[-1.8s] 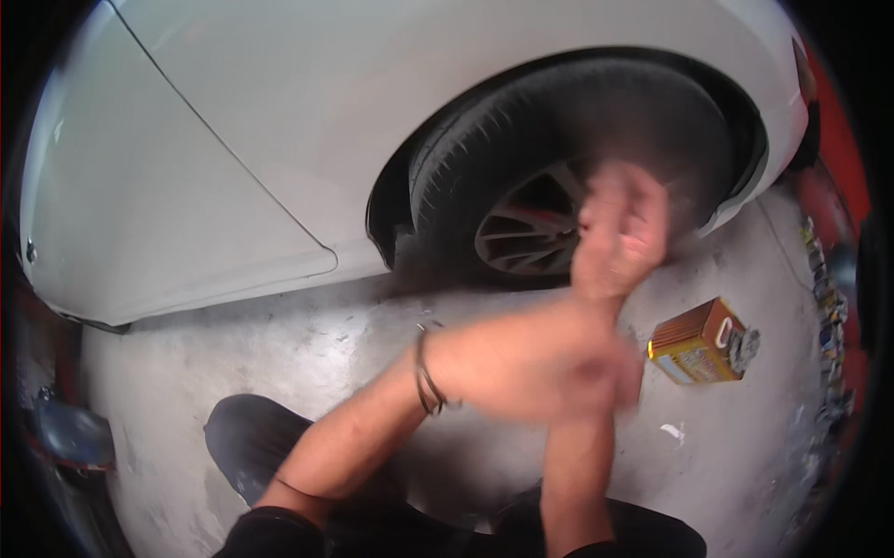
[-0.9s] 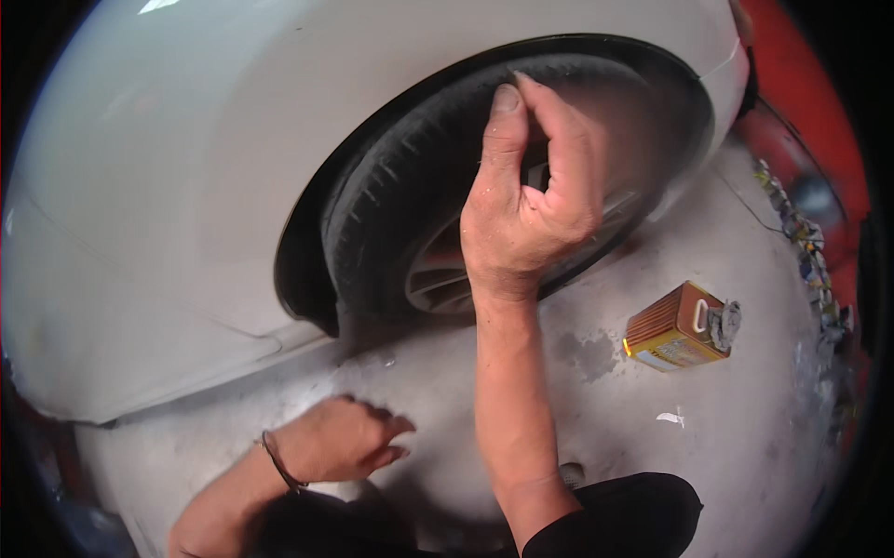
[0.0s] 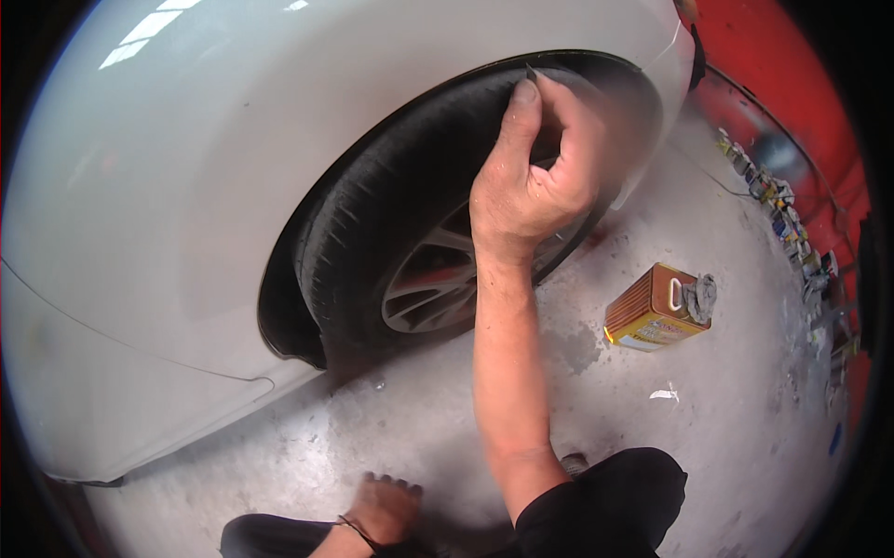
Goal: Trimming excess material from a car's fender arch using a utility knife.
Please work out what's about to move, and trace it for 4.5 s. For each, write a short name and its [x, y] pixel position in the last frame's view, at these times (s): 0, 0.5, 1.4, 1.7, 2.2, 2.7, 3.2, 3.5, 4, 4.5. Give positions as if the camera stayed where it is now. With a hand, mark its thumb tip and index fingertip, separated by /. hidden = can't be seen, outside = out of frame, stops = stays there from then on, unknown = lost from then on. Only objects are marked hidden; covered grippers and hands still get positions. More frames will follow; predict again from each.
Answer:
blue utility knife: [531, 74] [520, 71] [481, 88] [399, 153] [420, 127] [424, 131] [421, 137] [420, 137] [380, 185] [408, 137]
left hand: [414, 509]/[405, 486] [448, 515]/[448, 489] [279, 134]/[306, 24] [288, 138]/[321, 26] [309, 164]/[329, 16] [316, 176]/[332, 27] unknown
right hand: [521, 90]/[532, 81] [506, 88]/[518, 74] [475, 106]/[481, 105] [498, 84]/[502, 85] [503, 84]/[509, 77] [506, 87]/[515, 78] [501, 88]/[509, 78] [508, 89]/[517, 78] [465, 93]/[469, 82] [494, 87]/[504, 78]

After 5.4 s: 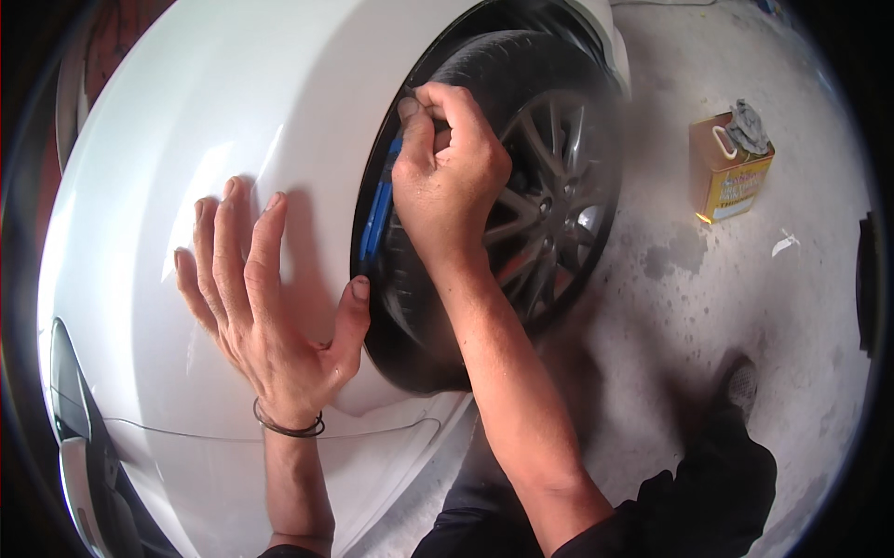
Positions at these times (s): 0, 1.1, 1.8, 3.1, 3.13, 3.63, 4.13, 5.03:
blue utility knife: [383, 188] [388, 141] [417, 90] [455, 149] [463, 155] [425, 76] [456, 44] [500, 4]
left hand: [349, 274]/[281, 194] [343, 275]/[281, 202] [326, 279]/[272, 202] [324, 287]/[274, 206] [325, 287]/[274, 206] stops
right hand: [414, 110]/[415, 104] [429, 80]/[434, 77] [439, 62]/[441, 59] [474, 44]/[477, 36] [473, 49]/[476, 40] [436, 92]/[436, 79] [461, 52]/[463, 43] [510, 15]/[509, 11]

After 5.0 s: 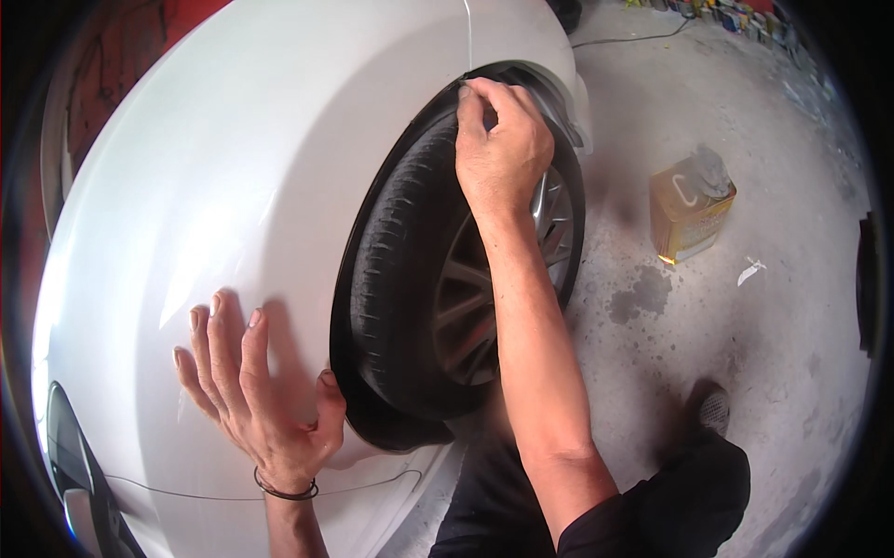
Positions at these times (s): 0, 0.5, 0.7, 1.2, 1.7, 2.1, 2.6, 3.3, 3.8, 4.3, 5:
blue utility knife: [462, 81] [466, 80] [481, 91] [522, 234] [577, 315] [432, 261] [344, 283] [354, 329] [337, 281] [346, 327] [337, 272]
left hand: [307, 376]/[260, 307] [308, 380]/[257, 308] [310, 378]/[258, 309] [366, 245]/[400, 181] [431, 131]/[460, 87] [361, 450]/[371, 412] [284, 343]/[250, 288] [294, 343]/[241, 288] [287, 342]/[237, 285] [285, 343]/[232, 286] unknown
right hand: [472, 93]/[471, 88] [469, 91]/[471, 90] [481, 99]/[484, 102] [521, 242]/[523, 239] [605, 252]/[602, 249] [440, 274]/[444, 263] [353, 291]/[354, 286] [363, 262]/[362, 257] [351, 287]/[349, 284] [359, 253]/[359, 246] [347, 275]/[347, 273]

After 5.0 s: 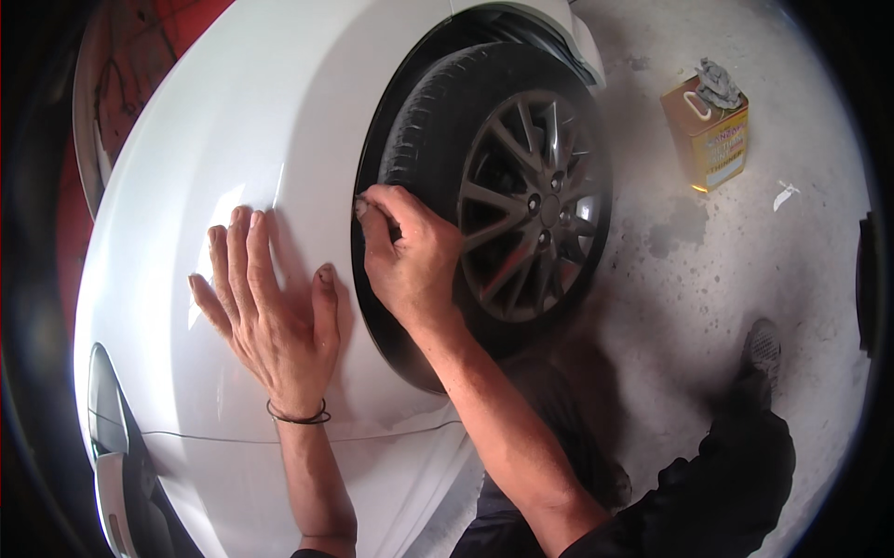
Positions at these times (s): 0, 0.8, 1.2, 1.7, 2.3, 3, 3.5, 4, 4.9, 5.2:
blue utility knife: [359, 199] [374, 238] [367, 218] [375, 219] [377, 227] [375, 204] [372, 264] [370, 320] stops
right hand: [369, 203]/[368, 199] [377, 184]/[377, 179] [374, 186]/[373, 181] [384, 160]/[381, 158] [384, 155]/[381, 151] [385, 139]/[384, 137] [444, 242]/[435, 227] [393, 328]/[384, 319] [386, 298]/[378, 289] [393, 316]/[382, 311]

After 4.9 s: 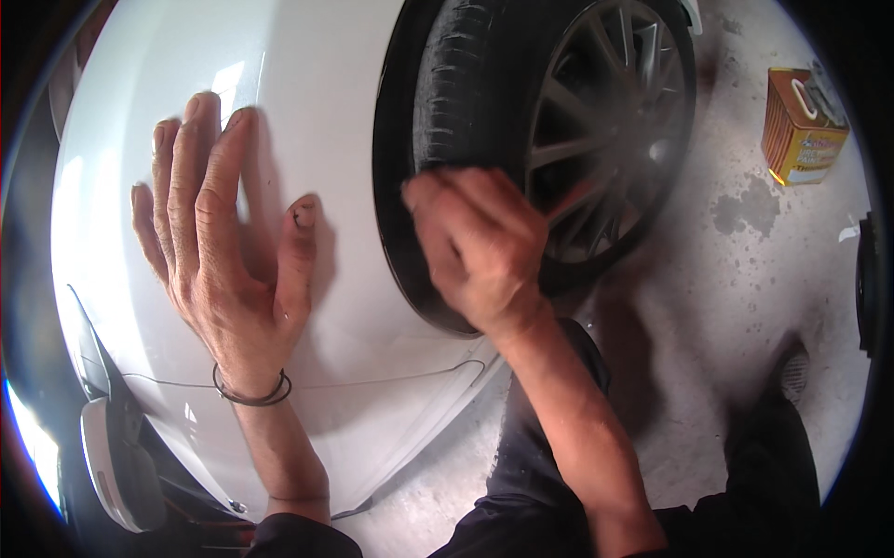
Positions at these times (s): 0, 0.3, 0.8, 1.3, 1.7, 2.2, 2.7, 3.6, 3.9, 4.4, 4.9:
blue utility knife: [390, 239] [390, 238] [405, 226] hidden hidden hidden hidden hidden hidden [403, 174] [381, 163]
right hand: [415, 214]/[405, 203] [420, 240]/[407, 233] [433, 228]/[423, 226] [435, 244]/[448, 244] [391, 241]/[404, 239] [405, 226]/[413, 220] [460, 203]/[427, 193] [423, 198]/[409, 206] [424, 195]/[408, 208] [424, 180]/[422, 170] [420, 159]/[398, 171]

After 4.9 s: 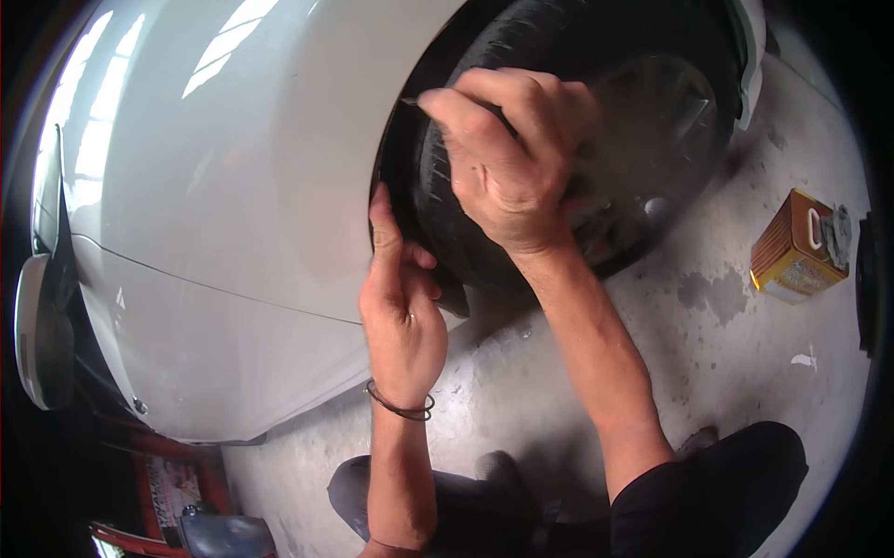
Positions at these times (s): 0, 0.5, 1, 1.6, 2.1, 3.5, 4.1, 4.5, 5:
blue utility knife: [409, 102] [412, 95] [403, 116] [392, 140] [414, 136] [465, 29] [455, 36] [449, 41] [448, 42]
right hand: [446, 114]/[423, 115] [442, 112]/[418, 112] [412, 166]/[391, 155] [425, 147]/[404, 145] [451, 141]/[429, 135] [472, 40]/[476, 31] [460, 81]/[443, 62] [475, 54]/[466, 40] [470, 53]/[459, 43]

